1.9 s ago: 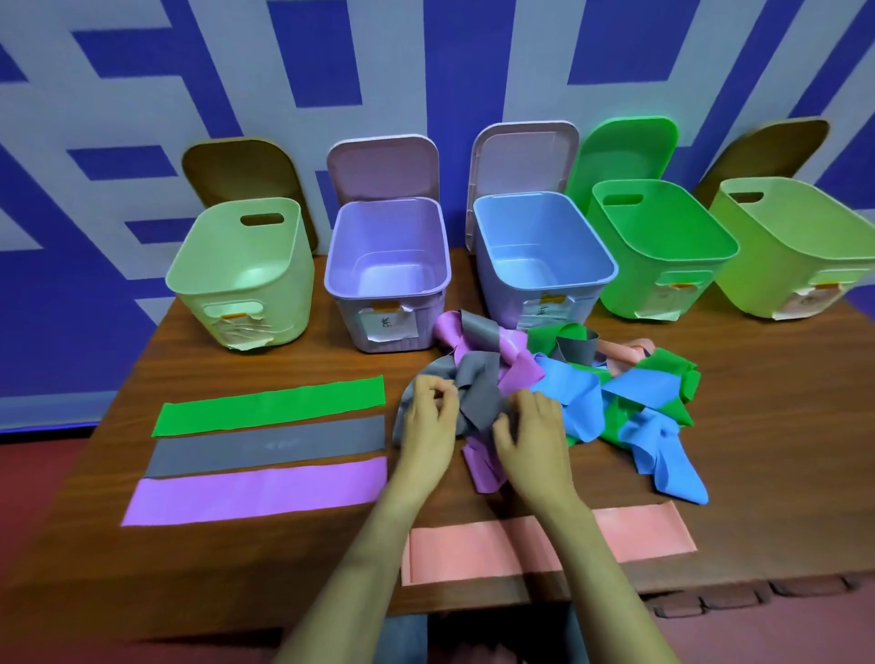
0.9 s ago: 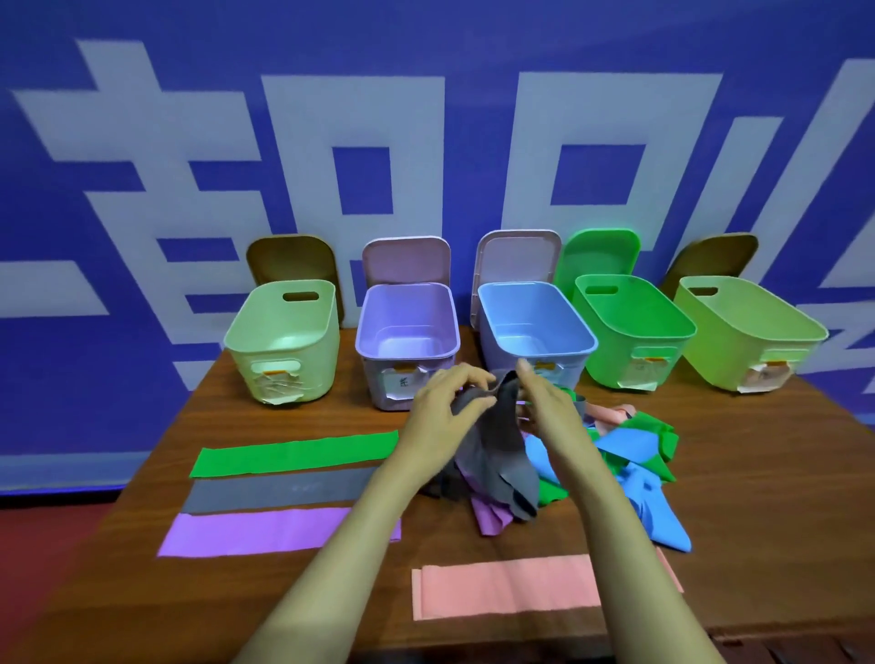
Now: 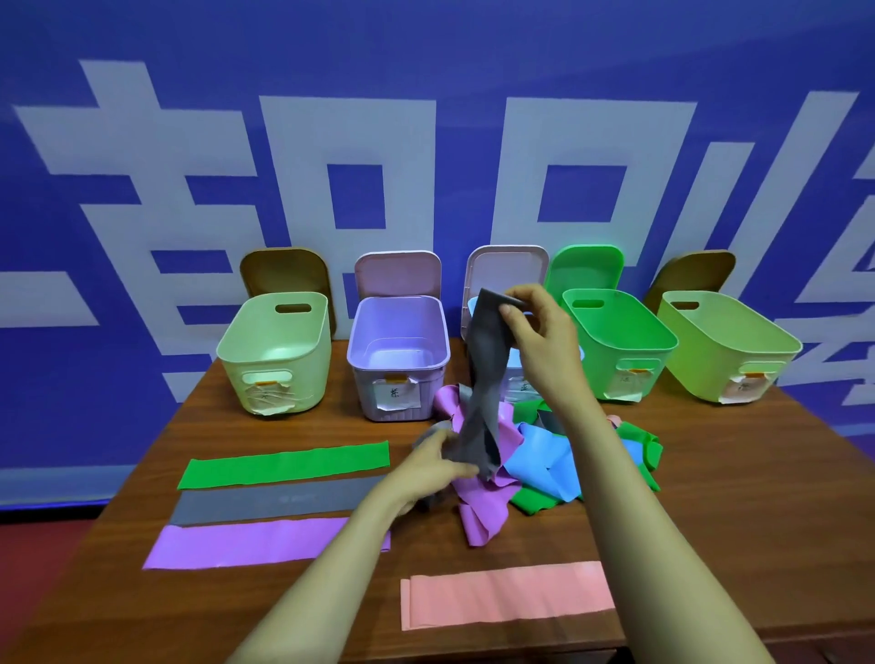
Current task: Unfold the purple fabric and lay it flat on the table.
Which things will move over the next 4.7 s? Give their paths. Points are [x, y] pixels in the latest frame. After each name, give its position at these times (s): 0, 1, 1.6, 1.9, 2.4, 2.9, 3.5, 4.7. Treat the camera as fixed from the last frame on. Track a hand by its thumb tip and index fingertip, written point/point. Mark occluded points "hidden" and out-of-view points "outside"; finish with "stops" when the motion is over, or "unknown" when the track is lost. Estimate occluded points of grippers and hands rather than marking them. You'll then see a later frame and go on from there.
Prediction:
gray fabric band: [484, 383] [477, 406] [453, 345] [425, 363] [339, 452] [271, 490] [270, 499] [260, 502]
purple fabric band: [488, 493] [488, 493] [488, 493] [488, 493] [488, 493] [488, 493] [488, 493] [460, 480]
left hand: [479, 469]/[469, 440] [447, 449]/[433, 427] [463, 373]/[463, 361] [396, 432]/[399, 416] [268, 469]/[251, 454] [199, 493]/[175, 485] [199, 502]/[172, 492] [407, 480]/[403, 464]
right hand: [504, 307]/[501, 302] [494, 344]/[488, 343] [472, 243]/[465, 234] [492, 268]/[487, 264] [454, 430]/[445, 402] [381, 479]/[370, 468] [380, 487]/[372, 478] [458, 488]/[458, 486]

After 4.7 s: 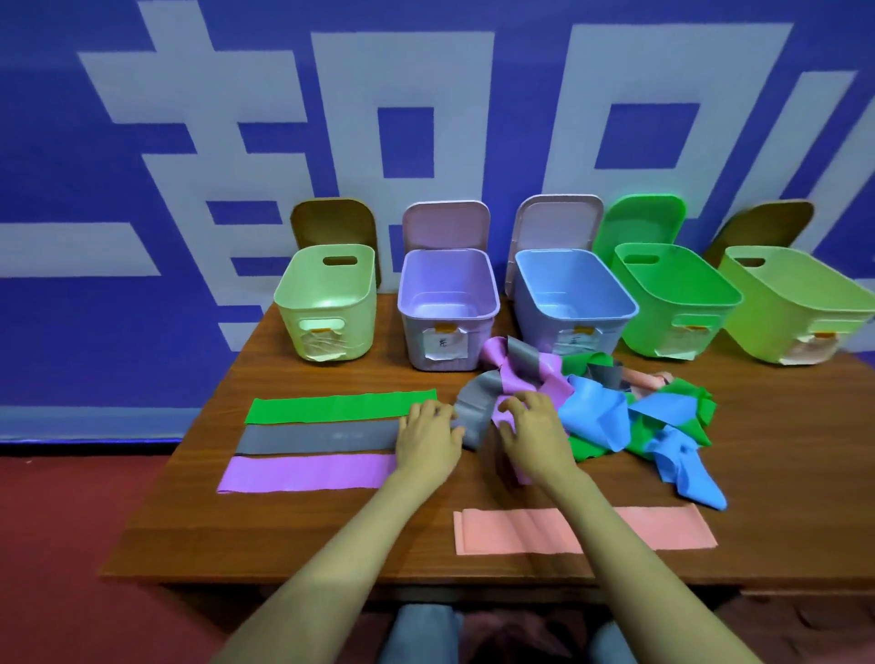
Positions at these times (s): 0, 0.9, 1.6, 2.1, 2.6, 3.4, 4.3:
purple fabric band: [511, 424] [537, 406] [529, 334] [537, 342] [529, 349] [471, 352] [329, 466]
left hand: [459, 423]/[454, 409] [491, 397]/[480, 380] [527, 347]/[525, 338] [520, 270]/[524, 270] [542, 320]/[543, 314] [394, 404]/[392, 399] [234, 455]/[227, 460]
right hand: [509, 432]/[508, 431] [577, 346]/[563, 343] [580, 247]/[583, 233] [540, 279]/[534, 262] [529, 237]/[528, 235] [571, 279]/[574, 282] [430, 465]/[431, 464]

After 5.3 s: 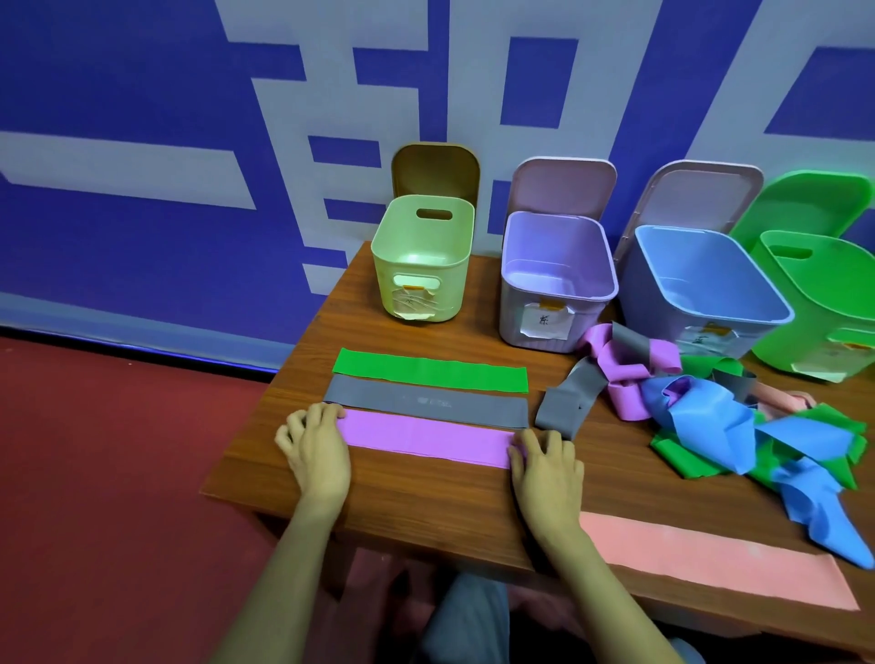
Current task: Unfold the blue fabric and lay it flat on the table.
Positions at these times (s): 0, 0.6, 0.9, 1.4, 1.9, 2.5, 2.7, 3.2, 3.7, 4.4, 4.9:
purple fabric band: [421, 438] [404, 434] stops
purple fabric band: [611, 356] [611, 356] [611, 356] [621, 352] [640, 365] [620, 387] [595, 381] [655, 362] [638, 338] [564, 381] [598, 360]
gray fabric band: [571, 397] [571, 397] [571, 397] [652, 336] [668, 330] [735, 385] [706, 396] [674, 426] [673, 406] [746, 382] [778, 412]
left hand: [329, 434]/[341, 421] [513, 421]/[486, 404] [612, 419]/[596, 395] [623, 369]/[608, 339] [631, 367]/[627, 361] [636, 376]/[626, 375] [588, 352]/[590, 360] [639, 333]/[654, 312] [632, 302]/[637, 276] [557, 364]/[555, 327] [587, 331]/[599, 278]
right hand: [512, 458]/[520, 449] [554, 448]/[552, 424] [660, 434]/[662, 416] [657, 359]/[659, 328] [671, 340]/[663, 334] [709, 339]/[712, 351] [732, 346]/[731, 358] [670, 403]/[677, 379] [622, 423]/[628, 392] [694, 320]/[684, 318] [763, 337]/[741, 312]

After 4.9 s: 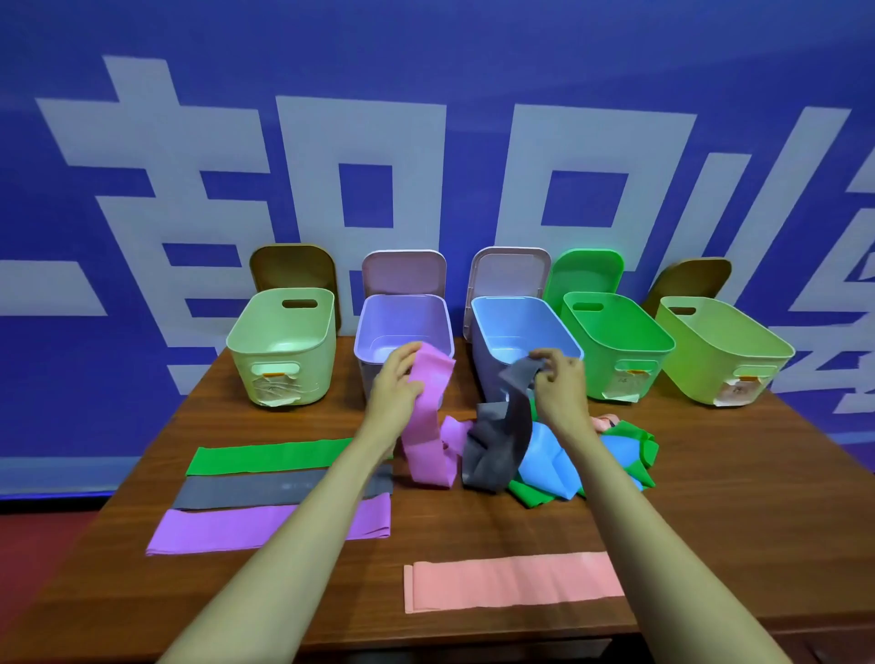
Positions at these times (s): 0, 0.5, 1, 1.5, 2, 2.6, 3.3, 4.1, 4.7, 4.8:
purple fabric band: [428, 415] [455, 402] [482, 396] [484, 385] [478, 407] [490, 377] [493, 334] [324, 506] [275, 523] [274, 523]
gray fabric band: [500, 431] [455, 429] stops
left hand: [416, 391]/[420, 346] [459, 347]/[458, 323] [466, 406]/[465, 400] [446, 394]/[448, 371] [491, 385]/[470, 356] [504, 344]/[494, 323] [447, 427]/[450, 410] [225, 501]/[216, 494] [171, 524]/[162, 522] [171, 525]/[163, 523]
right hand: [546, 376]/[531, 358] [499, 348]/[485, 342] [517, 318]/[510, 310] [526, 340]/[527, 340] [512, 341]/[499, 324] [490, 299]/[483, 302] [556, 229]/[548, 227] [434, 503]/[428, 461] [386, 517]/[382, 487] [384, 519]/[382, 489]

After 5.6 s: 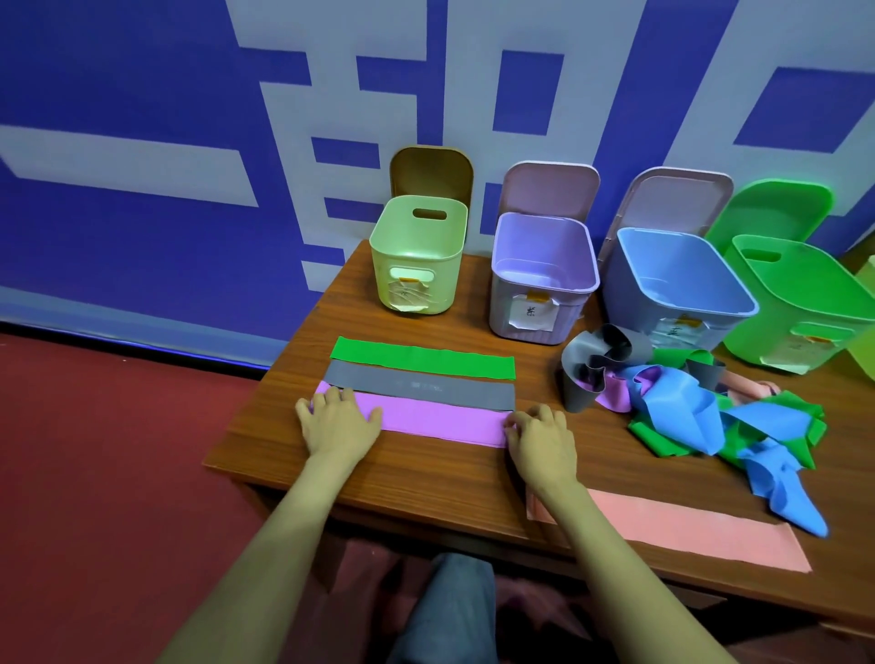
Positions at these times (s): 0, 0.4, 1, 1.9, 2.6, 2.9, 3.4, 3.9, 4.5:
gray fabric band: [595, 361] [595, 361] [608, 345] [624, 337] [613, 360] [642, 325] [653, 274] [573, 311] [443, 380]
left hand: [371, 403]/[344, 395] [492, 409]/[474, 381] [603, 380]/[587, 362] [592, 313]/[607, 293] [638, 313]/[629, 291] [689, 274]/[686, 248] [636, 336]/[635, 303] [482, 341]/[473, 318] [371, 360]/[350, 339]
right hand: [512, 423]/[510, 415] [549, 411]/[550, 395] [647, 368]/[637, 336] [670, 279]/[662, 268] [662, 306]/[650, 307] [682, 238]/[666, 238] [752, 157]/[737, 153] [713, 260]/[710, 235] [542, 391]/[530, 385]

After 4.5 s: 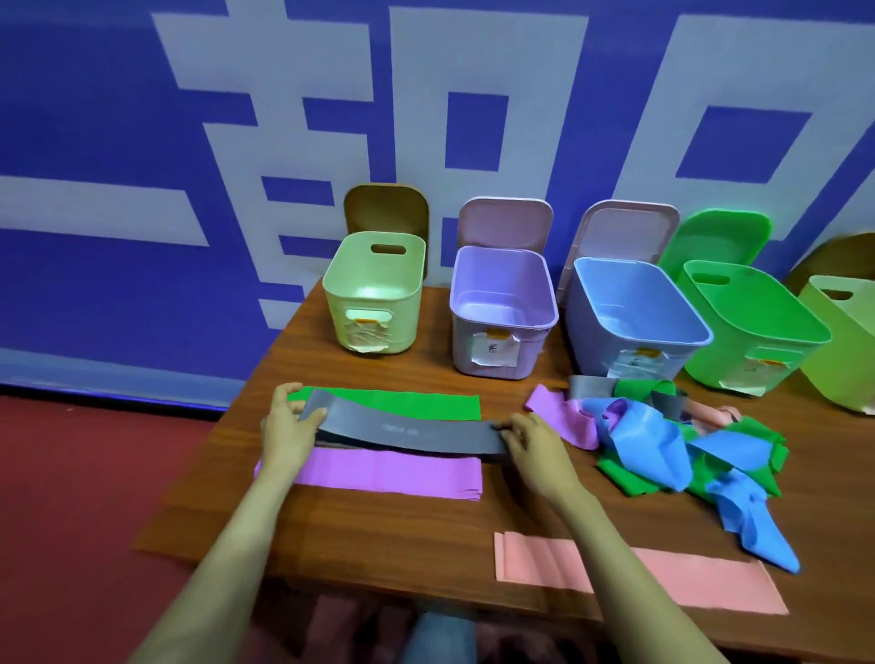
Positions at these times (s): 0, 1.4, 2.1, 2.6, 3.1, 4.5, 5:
gray fabric band: [403, 430] [379, 433] stops
purple fabric band: [565, 415] [565, 415] [565, 415] [569, 407] [567, 398] [562, 443] [570, 430]
blue fabric band: [647, 441] [647, 441] [647, 441] [631, 432] [656, 391] [626, 427] [616, 388]
left hand: [325, 411]/[302, 389] [336, 426]/[321, 428] [586, 443]/[575, 421] [600, 439]/[584, 408] [542, 389]/[539, 390] [597, 380]/[611, 379] [554, 364]/[561, 362]
right hand: [507, 434]/[495, 428] [476, 429]/[468, 423] [642, 458]/[639, 432] [630, 451]/[641, 423] [670, 380]/[669, 365] [632, 377]/[629, 393] [662, 383]/[664, 391]

